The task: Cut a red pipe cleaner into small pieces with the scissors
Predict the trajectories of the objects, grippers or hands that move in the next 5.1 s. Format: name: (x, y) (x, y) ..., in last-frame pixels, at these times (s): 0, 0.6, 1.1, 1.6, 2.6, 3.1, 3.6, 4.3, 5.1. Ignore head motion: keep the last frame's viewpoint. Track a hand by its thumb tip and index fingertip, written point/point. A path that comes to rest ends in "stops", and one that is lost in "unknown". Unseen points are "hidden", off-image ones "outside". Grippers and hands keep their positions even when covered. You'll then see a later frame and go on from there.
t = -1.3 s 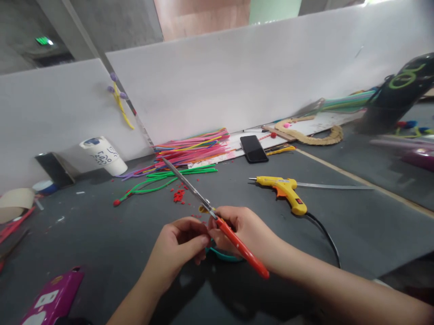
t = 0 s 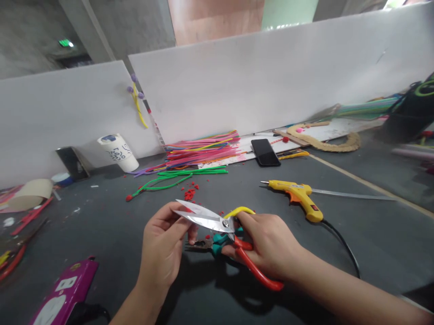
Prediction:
scissors with red and yellow handles: (231, 229) (232, 230) (231, 231) (230, 229) (234, 217) (231, 215) (232, 229) stops
small red pipe cleaner piece: (188, 210) (188, 210) (186, 211) (185, 209) (224, 240) (222, 233) (191, 210) (190, 209) (187, 207)
left hand: (191, 215)/(186, 213) (191, 218)/(187, 214) (193, 215)/(190, 214) (191, 215)/(189, 214) (222, 241)/(221, 238) (223, 238)/(223, 237) (193, 215)/(192, 215) stops
right hand: (226, 244)/(238, 233) (227, 244)/(241, 235) (226, 245)/(241, 237) (227, 242)/(243, 238) (234, 241)/(234, 240) (227, 233)/(234, 235) (226, 248)/(240, 233) (229, 243)/(242, 235) (227, 241)/(244, 237)

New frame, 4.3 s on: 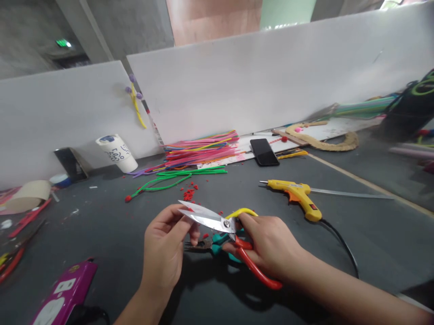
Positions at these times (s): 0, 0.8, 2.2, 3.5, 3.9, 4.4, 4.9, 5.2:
scissors with red and yellow handles: (231, 229) (230, 229) (236, 217) (231, 211) (231, 208) (230, 210) (231, 226) (232, 229)
small red pipe cleaner piece: (189, 209) (186, 207) (204, 217) (225, 237) (224, 232) (222, 231) (191, 209) (189, 210)
left hand: (192, 214)/(192, 214) (191, 214)/(191, 214) (208, 219)/(206, 221) (225, 237)/(221, 240) (221, 244)/(223, 230) (223, 234)/(222, 237) (193, 213)/(191, 214) (189, 215)/(187, 212)
right hand: (229, 243)/(241, 235) (227, 241)/(243, 237) (228, 230)/(243, 237) (228, 233)/(229, 233) (231, 231)/(230, 230) (225, 231)/(229, 232) (224, 246)/(240, 232) (226, 248)/(243, 235)

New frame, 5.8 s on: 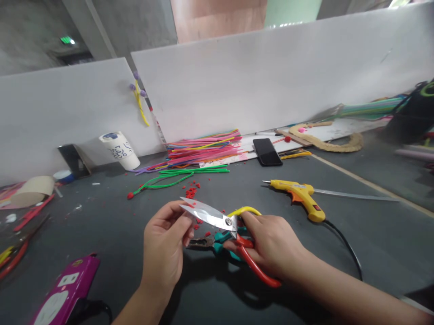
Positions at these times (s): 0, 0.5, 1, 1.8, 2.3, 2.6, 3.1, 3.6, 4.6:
scissors with red and yellow handles: (233, 227) (232, 228) (237, 225) (237, 210) (238, 207) (246, 188) (248, 185) (251, 188) (245, 191)
small red pipe cleaner piece: (191, 206) (191, 208) (200, 213) (225, 233) (226, 231) (211, 215) (184, 197) hidden hidden
small red pipe cleaner piece: hidden hidden hidden hidden hidden hidden hidden (188, 197) (201, 220)
left hand: (192, 212)/(192, 210) (192, 212)/(191, 212) (200, 213)/(199, 212) (226, 232)/(227, 240) (227, 232)/(223, 234) (209, 216)/(205, 221) (184, 193)/(182, 194) (187, 197)/(187, 197) (197, 223)/(201, 225)
right hand: (229, 239)/(245, 236) (229, 239)/(245, 236) (232, 235)/(248, 238) (231, 234)/(232, 237) (227, 229)/(231, 231) (233, 202)/(248, 216) (236, 200)/(251, 210) (240, 203)/(251, 210) (235, 207)/(248, 217)

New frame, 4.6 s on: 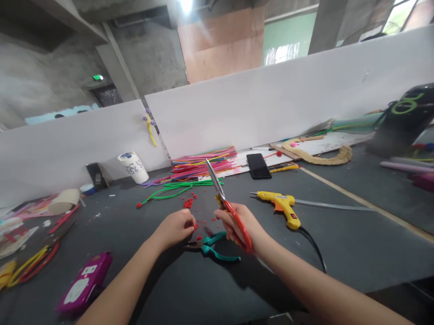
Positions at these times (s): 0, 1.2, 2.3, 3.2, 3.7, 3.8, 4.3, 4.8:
scissors with red and yellow handles: (224, 200) (212, 214) (216, 213) (213, 219) (209, 224) (210, 222) (211, 222) (215, 226)
small red pipe cleaner piece: (195, 226) (205, 227) (206, 232) (209, 233) (208, 235) (208, 234) (208, 234) (196, 225)
left hand: (191, 228)/(195, 230) (206, 229)/(201, 221) (206, 235)/(203, 238) (208, 235)/(210, 229) (209, 239)/(210, 237) (209, 238)/(211, 236) (208, 238)/(211, 237) (187, 218)/(184, 217)
right hand: (216, 213)/(226, 221) (210, 229)/(212, 230) (213, 228)/(218, 231) (213, 234)/(215, 235) (211, 235)/(217, 237) (212, 235)/(216, 237) (212, 235)/(215, 237) (206, 243)/(220, 230)

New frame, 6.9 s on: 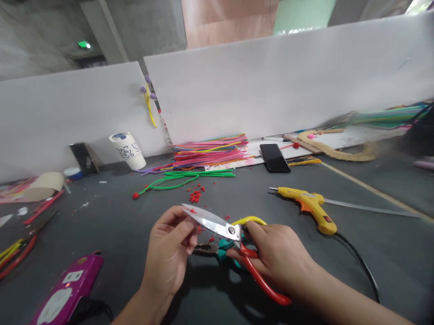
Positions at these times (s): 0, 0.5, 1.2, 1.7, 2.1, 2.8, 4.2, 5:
scissors with red and yellow handles: (237, 237) (245, 220) (235, 224) (239, 222) (239, 236) (237, 236) (244, 221) (235, 223)
small red pipe cleaner piece: (193, 211) (214, 224) (229, 241) (213, 222) (198, 211) (195, 209) (232, 245) (230, 243)
left hand: (195, 217)/(191, 218) (217, 227)/(214, 229) (228, 250)/(229, 246) (213, 226)/(211, 225) (199, 218)/(197, 217) (197, 218)/(196, 220) (233, 248)/(229, 249) (228, 251)/(232, 252)
right hand: (229, 250)/(251, 246) (237, 234)/(247, 244) (237, 246)/(239, 245) (229, 246)/(247, 239) (233, 254)/(248, 241) (230, 254)/(249, 246) (233, 240)/(236, 244) (239, 247)/(239, 246)

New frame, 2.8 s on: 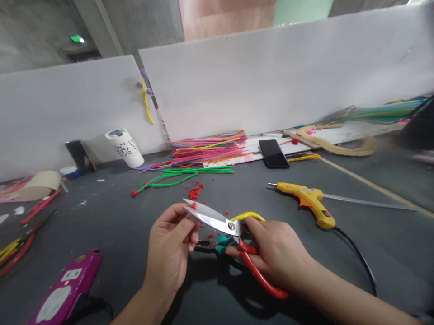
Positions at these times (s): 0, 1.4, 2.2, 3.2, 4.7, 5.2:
scissors with red and yellow handles: (237, 232) (243, 216) (234, 219) (234, 228) (235, 229) (237, 211)
small red pipe cleaner piece: (194, 206) (231, 241) (229, 239) (194, 209) (193, 203) (226, 234)
left hand: (196, 214)/(195, 216) (232, 243)/(228, 245) (227, 247)/(231, 247) (196, 214)/(195, 216) (195, 213)/(192, 213) (226, 239)/(225, 241)
right hand: (229, 249)/(248, 241) (233, 236)/(235, 239) (239, 243)/(239, 242) (229, 247)/(244, 235) (235, 241)/(254, 241) (231, 233)/(233, 235)

